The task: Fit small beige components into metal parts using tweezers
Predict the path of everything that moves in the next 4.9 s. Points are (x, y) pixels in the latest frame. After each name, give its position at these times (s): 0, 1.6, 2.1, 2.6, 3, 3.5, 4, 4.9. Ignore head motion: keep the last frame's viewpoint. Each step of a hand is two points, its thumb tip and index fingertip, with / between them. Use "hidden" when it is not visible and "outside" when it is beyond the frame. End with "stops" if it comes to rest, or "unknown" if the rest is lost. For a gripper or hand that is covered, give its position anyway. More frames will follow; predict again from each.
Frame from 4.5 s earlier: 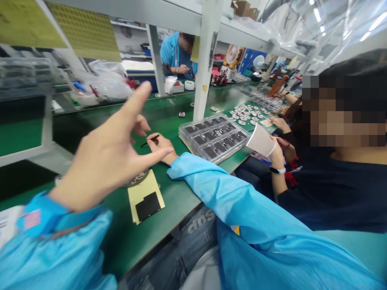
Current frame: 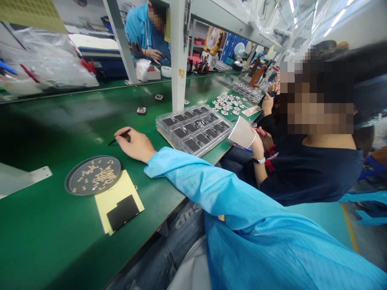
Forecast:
black tweezers: (120, 136) hidden (117, 146) (129, 151) (124, 160) (124, 160) (116, 163) (124, 163)
small white and silver metal part: (141, 110) hidden (88, 130) (67, 182) (78, 185) (75, 184) (71, 183) (89, 185)
right hand: (116, 137)/(115, 136) (111, 156)/(110, 153) (113, 153)/(114, 156) (108, 166)/(114, 162) (104, 178)/(106, 172) (101, 178)/(106, 171) (100, 176)/(112, 170) (105, 175)/(105, 173)

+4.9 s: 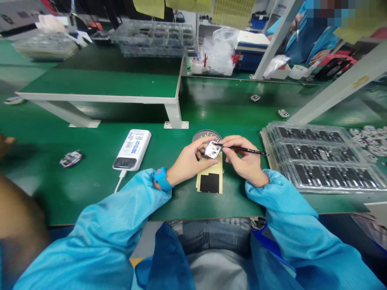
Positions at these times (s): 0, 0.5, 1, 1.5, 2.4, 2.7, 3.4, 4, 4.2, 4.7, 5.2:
black tweezers: (241, 149) (240, 145) (241, 141) (280, 143) (344, 134) (251, 136) (225, 146) (226, 142) stops
small dark electronic component: hidden hidden hidden hidden (332, 143) (231, 137) (209, 150) (210, 147) stops
left hand: (218, 162)/(217, 138) (219, 165)/(218, 140) (220, 168)/(217, 143) (216, 154)/(211, 141) (219, 156)/(214, 147) (215, 146)/(211, 147) (206, 141)/(211, 139) (215, 154)/(213, 138) (215, 156)/(214, 138) (213, 153)/(213, 138) (217, 154)/(213, 139)
right hand: (224, 150)/(224, 147) (226, 145)/(228, 145) (226, 141)/(227, 140) (284, 133)/(261, 135) (329, 141)/(335, 132) (235, 138)/(234, 132) (212, 151)/(215, 157) (215, 146)/(219, 155) (215, 146)/(220, 154) (215, 146)/(220, 155) (215, 149)/(218, 142)

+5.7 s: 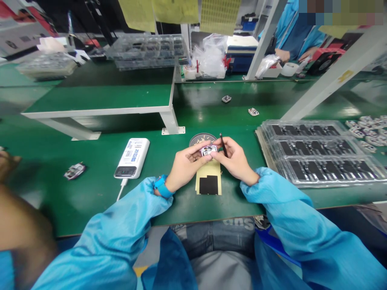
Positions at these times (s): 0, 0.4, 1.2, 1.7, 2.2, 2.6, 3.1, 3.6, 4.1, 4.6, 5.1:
left hand: (213, 158)/(211, 141) (213, 159)/(213, 143) (212, 156)/(211, 146) (211, 156)/(211, 147) (212, 156)/(211, 148) (209, 157)/(215, 149) (206, 156)/(210, 147) (197, 150)/(201, 142) (197, 146)/(197, 139) (201, 148)/(200, 141) (197, 142)/(196, 134)
right hand: (209, 156)/(215, 145) (210, 155)/(214, 146) (206, 153)/(208, 151) (206, 153)/(208, 152) (206, 154)/(209, 154) (211, 155)/(213, 152) (211, 153)/(210, 151) (216, 144)/(214, 146) (215, 149)/(213, 145) (213, 149)/(218, 153) (217, 145)/(218, 147)

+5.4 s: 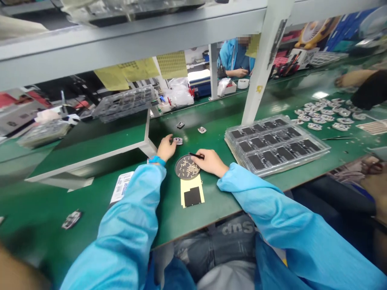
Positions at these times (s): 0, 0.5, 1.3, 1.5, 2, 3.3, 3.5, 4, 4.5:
small white and silver metal part: (178, 141) (163, 143) stops
small white and silver metal part: (202, 130) (198, 130) (202, 139) (203, 142) (206, 149) stops
beige compartment tray with black pieces: hidden outside outside outside outside outside outside (283, 140) (288, 144)
left hand: (176, 141)/(175, 135) (203, 133)/(198, 130) outside outside outside outside (136, 42)/(147, 25) (255, 147)/(273, 150) (229, 143)/(230, 130)

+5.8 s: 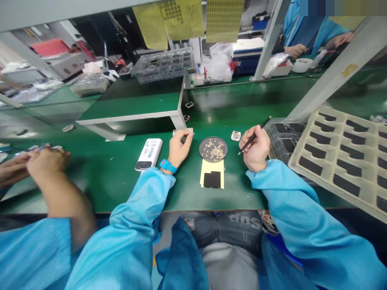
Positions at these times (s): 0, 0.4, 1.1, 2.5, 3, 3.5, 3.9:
black tweezers: (254, 136) (261, 135) (222, 151) (223, 153) (225, 152) (227, 148) (225, 146)
small white and silver metal part: (236, 135) (236, 136) (200, 151) (205, 165) (205, 164) (205, 158) (200, 154)
left hand: (192, 135)/(194, 135) (236, 142)/(239, 127) (208, 156)/(205, 149) (209, 165)/(208, 159) (210, 164)/(208, 158) (208, 155)/(210, 153) (204, 149)/(205, 147)
right hand: (261, 123)/(251, 137) (269, 118)/(259, 134) (213, 159)/(216, 158) (213, 160)/(213, 158) (213, 160)/(213, 157) (215, 155)/(217, 153) (216, 153)/(221, 151)

